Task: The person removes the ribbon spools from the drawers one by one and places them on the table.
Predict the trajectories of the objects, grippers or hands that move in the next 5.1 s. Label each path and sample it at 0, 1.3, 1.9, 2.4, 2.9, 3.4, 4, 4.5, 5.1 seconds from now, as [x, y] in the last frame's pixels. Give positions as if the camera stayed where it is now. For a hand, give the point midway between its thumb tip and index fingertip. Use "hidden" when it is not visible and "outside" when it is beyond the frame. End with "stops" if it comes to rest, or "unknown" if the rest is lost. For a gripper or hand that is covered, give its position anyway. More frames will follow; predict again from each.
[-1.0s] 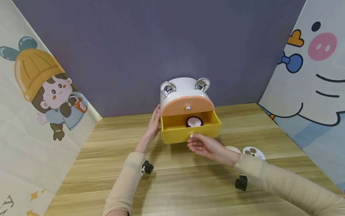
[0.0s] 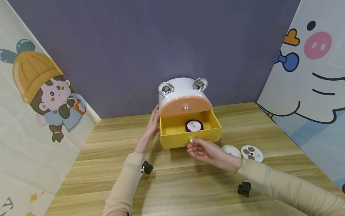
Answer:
right hand: [192, 144] [193, 148] [197, 143] [196, 121] [192, 129] stops

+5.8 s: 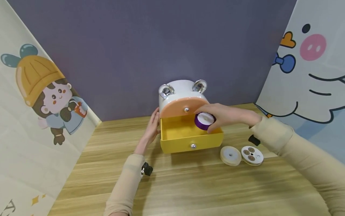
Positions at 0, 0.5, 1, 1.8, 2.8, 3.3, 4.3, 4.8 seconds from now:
purple ribbon spool: [205, 121] [225, 122] [247, 134] [245, 168] [237, 180] stops
right hand: [203, 123] [222, 125] [245, 138] [243, 172] [234, 183] [232, 182] [195, 153] [193, 149]

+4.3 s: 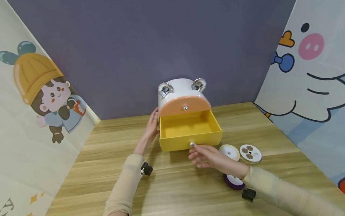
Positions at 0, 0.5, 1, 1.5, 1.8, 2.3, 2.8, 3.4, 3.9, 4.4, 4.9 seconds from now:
yellow drawer: [190, 136] [190, 136] [189, 133] [188, 128] [187, 126] [186, 123] [185, 120] stops
right hand: [194, 151] [192, 148] [190, 143] [189, 135] [188, 133] [187, 128] [186, 125] [186, 123] [190, 133] [187, 135] [185, 134]

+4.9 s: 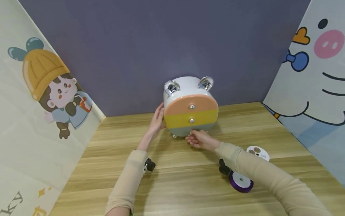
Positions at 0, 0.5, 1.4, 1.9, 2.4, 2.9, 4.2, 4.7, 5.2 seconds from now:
gray-green drawer: [191, 130] [191, 131] [193, 139] [196, 143] stops
white ribbon spool: hidden hidden [194, 140] [194, 140] [194, 140] [194, 140] [192, 143] [193, 140] [204, 134]
right hand: [190, 134] [191, 137] [193, 149] [195, 155] [195, 158] [199, 165] [191, 142] [192, 141] [203, 136]

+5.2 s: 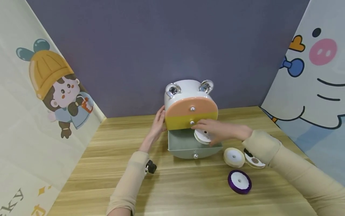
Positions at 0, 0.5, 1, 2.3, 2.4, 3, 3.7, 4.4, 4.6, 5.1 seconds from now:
gray-green drawer: [194, 146] [194, 146] [194, 146] [194, 146] [194, 146] [194, 146] [194, 144] [194, 139] [193, 137] [192, 133]
white ribbon spool: [204, 134] [246, 152] [271, 177] [270, 180] [270, 181] [270, 181] [270, 181] hidden hidden hidden
right hand: [203, 137] [242, 154] [269, 179] unknown

